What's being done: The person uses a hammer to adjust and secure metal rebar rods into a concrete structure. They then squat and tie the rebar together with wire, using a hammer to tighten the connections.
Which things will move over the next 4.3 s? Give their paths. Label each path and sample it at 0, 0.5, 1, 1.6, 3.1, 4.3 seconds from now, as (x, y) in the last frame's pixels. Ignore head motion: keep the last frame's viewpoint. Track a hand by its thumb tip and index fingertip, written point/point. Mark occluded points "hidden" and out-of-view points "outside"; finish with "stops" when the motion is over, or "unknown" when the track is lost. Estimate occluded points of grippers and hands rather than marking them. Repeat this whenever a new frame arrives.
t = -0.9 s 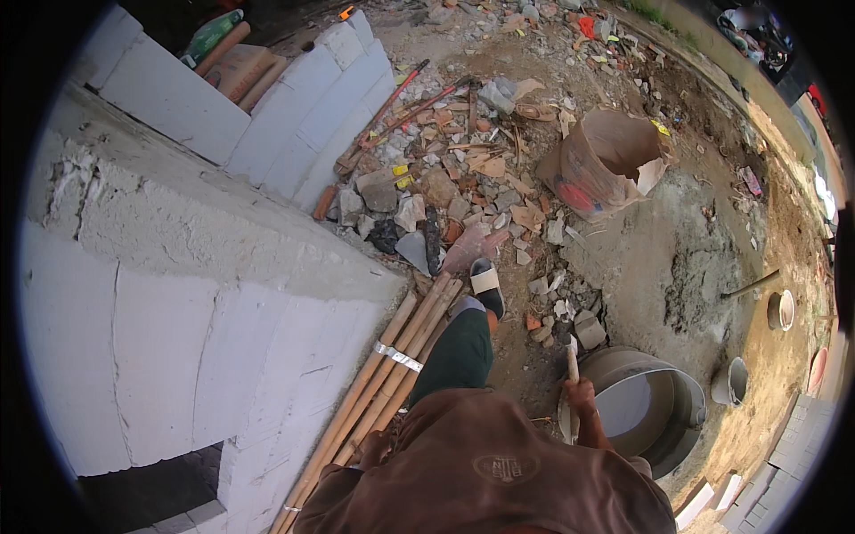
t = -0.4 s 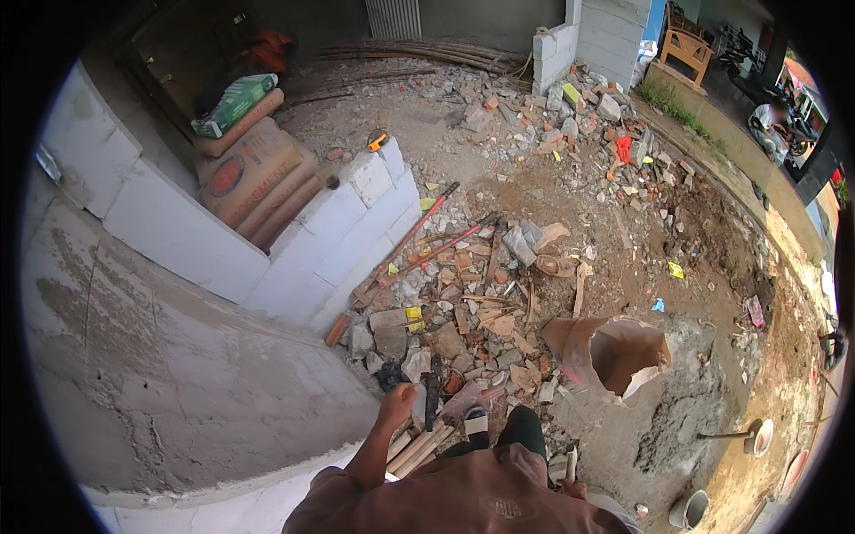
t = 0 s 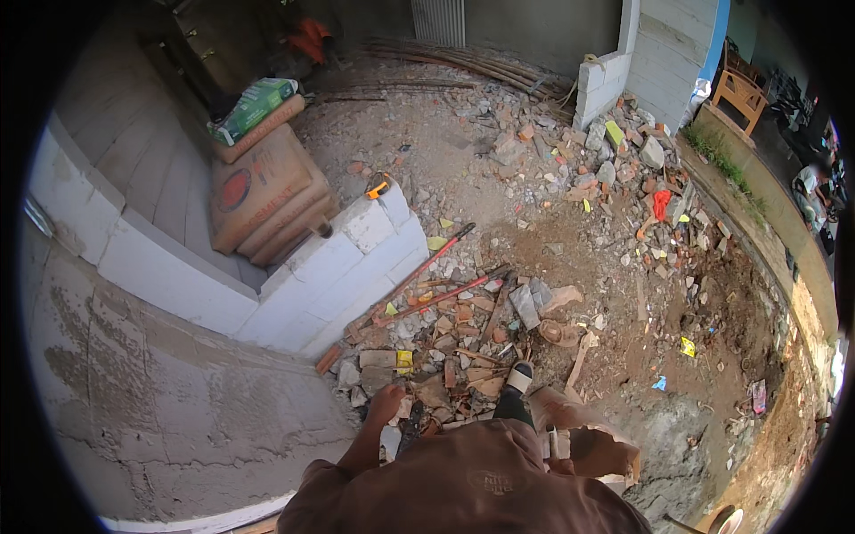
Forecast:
wooden-handled hammer: (553, 445) (616, 296) (648, 298) (626, 183) (327, 73) (339, 96)
left hand: (404, 388)/(401, 394) (425, 400)/(420, 406) (512, 206)/(506, 216) (477, 216)/(472, 234) (329, 70)/(329, 73) (341, 96)/(338, 95)
right hand: (546, 460)/(552, 468) (614, 311)/(620, 320) (641, 297)/(649, 307) (624, 182)/(633, 190) (368, 52)/(371, 57) (376, 100)/(381, 100)

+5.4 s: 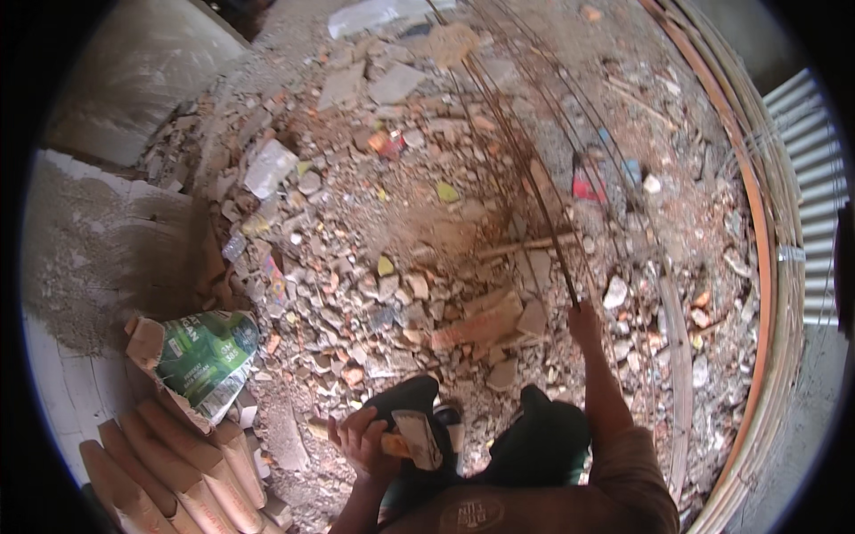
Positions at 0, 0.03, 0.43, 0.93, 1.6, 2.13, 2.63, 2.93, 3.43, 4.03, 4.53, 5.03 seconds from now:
wooden-handled hammer: (385, 441) (384, 441) (386, 440) (377, 452) outside hidden hidden hidden hidden outside outside outside
thin steel rebar rod: (541, 207) (544, 212) (528, 218) (525, 215) (599, 481) hidden hidden hidden outside outside stops
left hand: (395, 432)/(382, 427) (395, 433)/(382, 428) (394, 434)/(379, 429) (396, 442)/(377, 436) outside unknown
right hand: (571, 308)/(575, 312) (570, 308)/(575, 311) (552, 310)/(556, 312) (547, 328)/(550, 330) outside unknown

